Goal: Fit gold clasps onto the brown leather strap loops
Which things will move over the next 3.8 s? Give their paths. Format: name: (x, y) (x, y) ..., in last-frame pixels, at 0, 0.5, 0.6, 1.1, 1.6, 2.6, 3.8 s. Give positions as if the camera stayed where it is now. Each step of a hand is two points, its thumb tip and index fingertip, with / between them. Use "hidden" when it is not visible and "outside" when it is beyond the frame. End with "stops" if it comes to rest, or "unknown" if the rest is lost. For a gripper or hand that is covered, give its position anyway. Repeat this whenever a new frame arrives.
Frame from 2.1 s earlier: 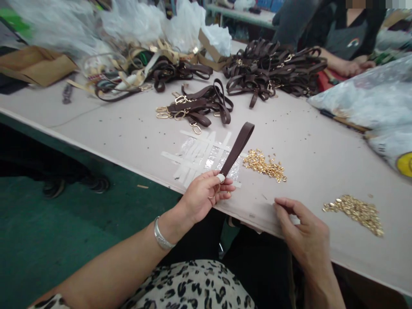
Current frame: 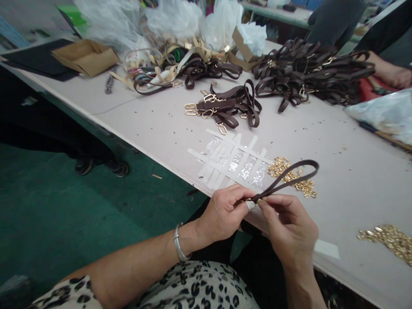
brown leather strap loop: (283, 180) (289, 186) (291, 186) (290, 187) (304, 193) (287, 190) (283, 184)
small gold rivet: (259, 201) (264, 205) (265, 205) (263, 208) (267, 210) stops
left hand: (249, 203)/(262, 202) (255, 208)/(266, 205) (256, 208)/(266, 206) (251, 209)/(267, 207) (258, 210)/(269, 208) (256, 211)/(267, 208) (253, 214)/(266, 212)
right hand: (263, 203)/(267, 200) (272, 211)/(265, 206) (272, 211)/(265, 206) (268, 212)/(265, 209) (268, 211)/(276, 210) (271, 214)/(269, 208) (270, 215)/(269, 215)

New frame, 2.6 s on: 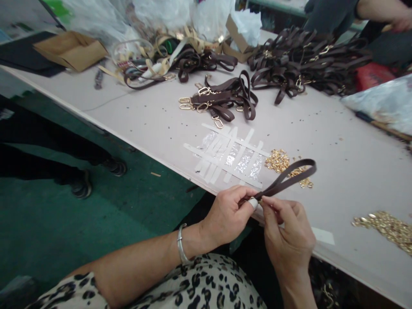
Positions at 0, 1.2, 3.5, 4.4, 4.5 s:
brown leather strap loop: hidden hidden (213, 97) (283, 165) (289, 171)
left hand: (253, 203)/(263, 199) (250, 206)/(262, 203) (196, 104)/(198, 101) (272, 195)/(277, 187) (276, 202)/(286, 195)
right hand: (267, 205)/(265, 199) (266, 205)/(265, 205) (321, 233)/(321, 218) (287, 205)/(286, 200) (281, 204)/(280, 201)

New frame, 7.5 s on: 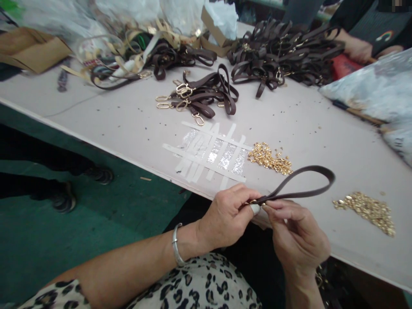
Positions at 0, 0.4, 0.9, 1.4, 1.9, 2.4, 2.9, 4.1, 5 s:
brown leather strap loop: (295, 185) (288, 183) (293, 193) (308, 230) (334, 237) hidden hidden hidden hidden
bunch of brown straps with clasps: (203, 93) (203, 93) (203, 93) (203, 93) (203, 93) (203, 93) (210, 91) (211, 118) (201, 121)
left hand: (251, 206)/(266, 203) (253, 206)/(263, 203) (263, 220)/(264, 218) (254, 227)/(261, 223) (276, 242)/(285, 236) (206, 115)/(212, 102) (198, 104)/(197, 94) (205, 120)/(199, 117) (250, 192)/(256, 184)
right hand: (269, 211)/(273, 217) (263, 204)/(278, 201) (266, 215)/(281, 212) (253, 230)/(254, 216) (269, 235)/(268, 226) unknown

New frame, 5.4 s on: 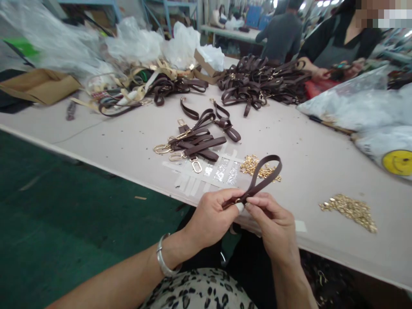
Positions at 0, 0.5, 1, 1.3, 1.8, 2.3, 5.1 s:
brown leather strap loop: (260, 179) (273, 192) (266, 190) (270, 189) (267, 185) (275, 185) hidden
left hand: (239, 208)/(252, 197) (244, 215)/(260, 209) (262, 223)/(255, 213) (258, 216)/(256, 215) (253, 212)/(252, 205) (254, 212)/(255, 208) (180, 155)/(181, 155)
right hand: (247, 205)/(246, 203) (254, 212)/(265, 212) (318, 208)/(316, 201) (321, 203)/(317, 196) (324, 200)/(319, 195) (259, 213)/(261, 207) (300, 234)/(302, 221)

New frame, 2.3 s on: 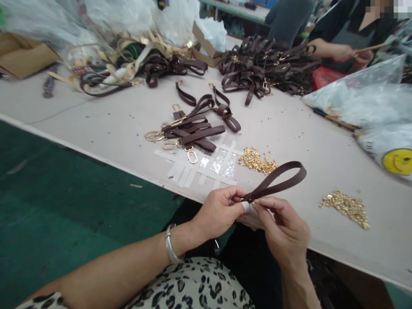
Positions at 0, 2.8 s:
left hand: (251, 208)/(253, 203) (175, 144)/(176, 144)
right hand: (257, 208)/(259, 203) (298, 232)/(300, 218)

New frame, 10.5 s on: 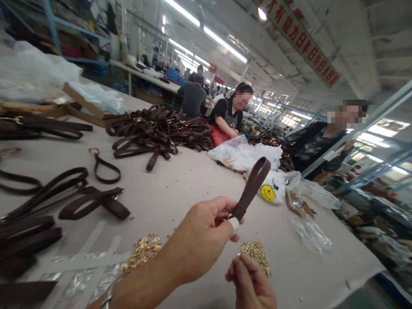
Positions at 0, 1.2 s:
brown leather strap loop: (251, 189) (279, 209)
left hand: (235, 228)/(246, 219) (242, 245)/(262, 242)
right hand: (245, 259)/(245, 255) (255, 245)/(257, 239)

